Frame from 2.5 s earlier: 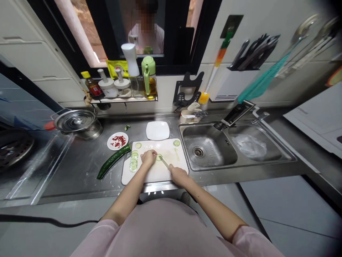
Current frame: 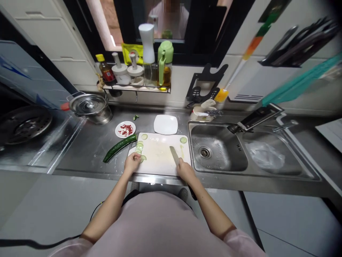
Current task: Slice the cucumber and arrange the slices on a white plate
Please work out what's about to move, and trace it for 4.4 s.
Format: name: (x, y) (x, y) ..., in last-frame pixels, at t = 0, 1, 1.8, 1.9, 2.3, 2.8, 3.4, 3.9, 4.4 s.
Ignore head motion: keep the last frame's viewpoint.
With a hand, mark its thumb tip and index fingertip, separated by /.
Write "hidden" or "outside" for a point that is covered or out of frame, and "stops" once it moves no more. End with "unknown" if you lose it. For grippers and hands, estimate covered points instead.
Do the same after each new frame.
kitchen knife with black handle: (176, 158) (153, 154) (181, 156) (180, 156) (178, 156) (177, 157) (172, 159) (169, 163) (169, 164)
round cucumber slice: (143, 158) (136, 153) hidden hidden hidden (136, 160) stops
round cucumber slice: (145, 136) (145, 136) (145, 136) (145, 136) (146, 137) (160, 147) (161, 155) stops
left hand: (138, 159)/(138, 157) (137, 152)/(137, 149) (145, 139)/(144, 136) (145, 139)/(144, 136) (147, 138)/(146, 136) (158, 149)/(156, 145) (157, 154)/(158, 152) stops
right hand: (180, 166)/(178, 163) (154, 157)/(154, 155) (182, 161)/(181, 159) (181, 161)/(180, 159) (180, 162)/(178, 160) (178, 161)/(177, 160) (175, 164)/(174, 162) (174, 170)/(172, 168) (174, 171)/(172, 168)

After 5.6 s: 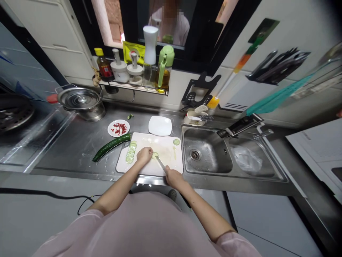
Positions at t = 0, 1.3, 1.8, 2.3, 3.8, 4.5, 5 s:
kitchen knife with black handle: (162, 166) (163, 169) (161, 165) (167, 172) (176, 157) (173, 153) (176, 149)
round cucumber slice: (155, 155) (156, 156) (155, 156) (155, 156) (151, 154) (135, 158) (129, 159)
left hand: (150, 153)/(152, 153) (151, 153)/(153, 153) (151, 153)/(153, 153) (153, 155)/(152, 153) (152, 154)/(151, 152) (136, 157)/(134, 155) (126, 160)/(126, 157)
right hand: (169, 175)/(166, 171) (171, 177)/(167, 172) (167, 172)/(164, 168) (173, 177)/(172, 175) (178, 158)/(181, 154) (176, 157)/(179, 155) (173, 146)/(175, 142)

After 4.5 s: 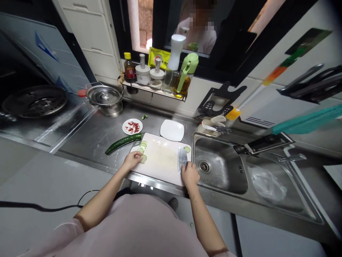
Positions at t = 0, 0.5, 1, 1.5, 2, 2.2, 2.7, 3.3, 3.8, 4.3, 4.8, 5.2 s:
white square plate: (172, 130) (172, 130) (172, 130) (173, 130) (171, 131) (168, 140) (164, 156) stops
left hand: (145, 157)/(142, 155) (134, 159)/(135, 155) (159, 136)/(158, 133) (162, 134)/(162, 132) (157, 136)/(157, 134) (153, 146)/(153, 143) (147, 160)/(148, 158) (148, 160)/(148, 159) (147, 160)/(148, 158) (149, 159)/(147, 156) (135, 159)/(131, 157) (135, 160)/(133, 160)
right hand: (184, 165)/(188, 164) (183, 153)/(186, 149) (185, 136)/(187, 134) (184, 138)/(183, 136) (183, 139)/(183, 136) (182, 148)/(181, 145) (177, 165)/(176, 161) (177, 166)/(176, 162) (177, 165)/(175, 161) (178, 163)/(178, 160) (182, 164)/(183, 161) (178, 165)/(178, 161)

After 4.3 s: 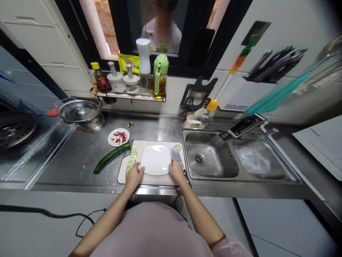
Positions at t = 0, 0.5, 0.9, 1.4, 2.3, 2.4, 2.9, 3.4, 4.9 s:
round cucumber slice: (128, 170) (128, 170) (129, 170) (146, 161) (153, 153) (153, 153) (155, 151) stops
left hand: (142, 167)/(140, 164) (127, 171)/(123, 170) (128, 172)/(126, 172) (145, 161)/(141, 161) (153, 154)/(150, 150) (153, 154)/(150, 149) (155, 153)/(153, 146) (156, 152)/(154, 148) (154, 149)/(154, 144)
right hand: (172, 164)/(172, 160) (176, 164)/(177, 160) (172, 165)/(172, 161) (159, 156)/(157, 155) (157, 156)/(154, 155) (158, 156)/(155, 155) (158, 154)/(157, 157) (158, 154)/(157, 155) (158, 152)/(157, 152)

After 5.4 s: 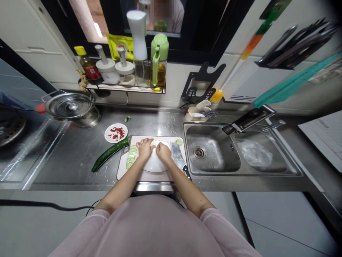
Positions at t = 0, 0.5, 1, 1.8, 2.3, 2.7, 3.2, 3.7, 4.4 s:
round cucumber slice: (129, 166) (129, 166) (129, 166) (129, 166) (129, 166) (129, 166) (130, 166) (132, 165) (147, 164)
left hand: (154, 145)/(154, 140) (153, 145)/(154, 140) (154, 145)/(154, 140) (147, 144)/(146, 140) (131, 169)/(129, 166) (129, 168)/(124, 166) (129, 168)/(126, 167) (130, 167)/(129, 168) (145, 164)/(143, 164)
right hand: (158, 148)/(158, 147) (158, 148)/(157, 147) (159, 148)/(158, 147) (165, 151)/(162, 150) (170, 159)/(168, 158) (168, 161)/(167, 159) (166, 162)/(165, 160) (165, 163)/(163, 162) (151, 161)/(150, 160)

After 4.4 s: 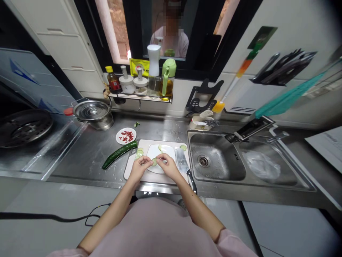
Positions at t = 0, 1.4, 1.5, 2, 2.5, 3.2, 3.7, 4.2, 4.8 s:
round cucumber slice: (154, 162) (153, 157) (153, 157) (155, 158) (159, 156) (161, 153) stops
left hand: (153, 161)/(150, 161) (155, 158)/(150, 153) (155, 158)/(150, 152) (155, 158)/(150, 150) (157, 153)/(155, 149) (157, 150)/(155, 147) (156, 150)/(157, 147) (157, 150)/(158, 147) (159, 149)/(160, 150)
right hand: (157, 159)/(156, 159) (159, 161)/(158, 162) (159, 161)/(159, 162) (158, 161)/(158, 162) (162, 156)/(163, 156) (164, 149)/(161, 149) stops

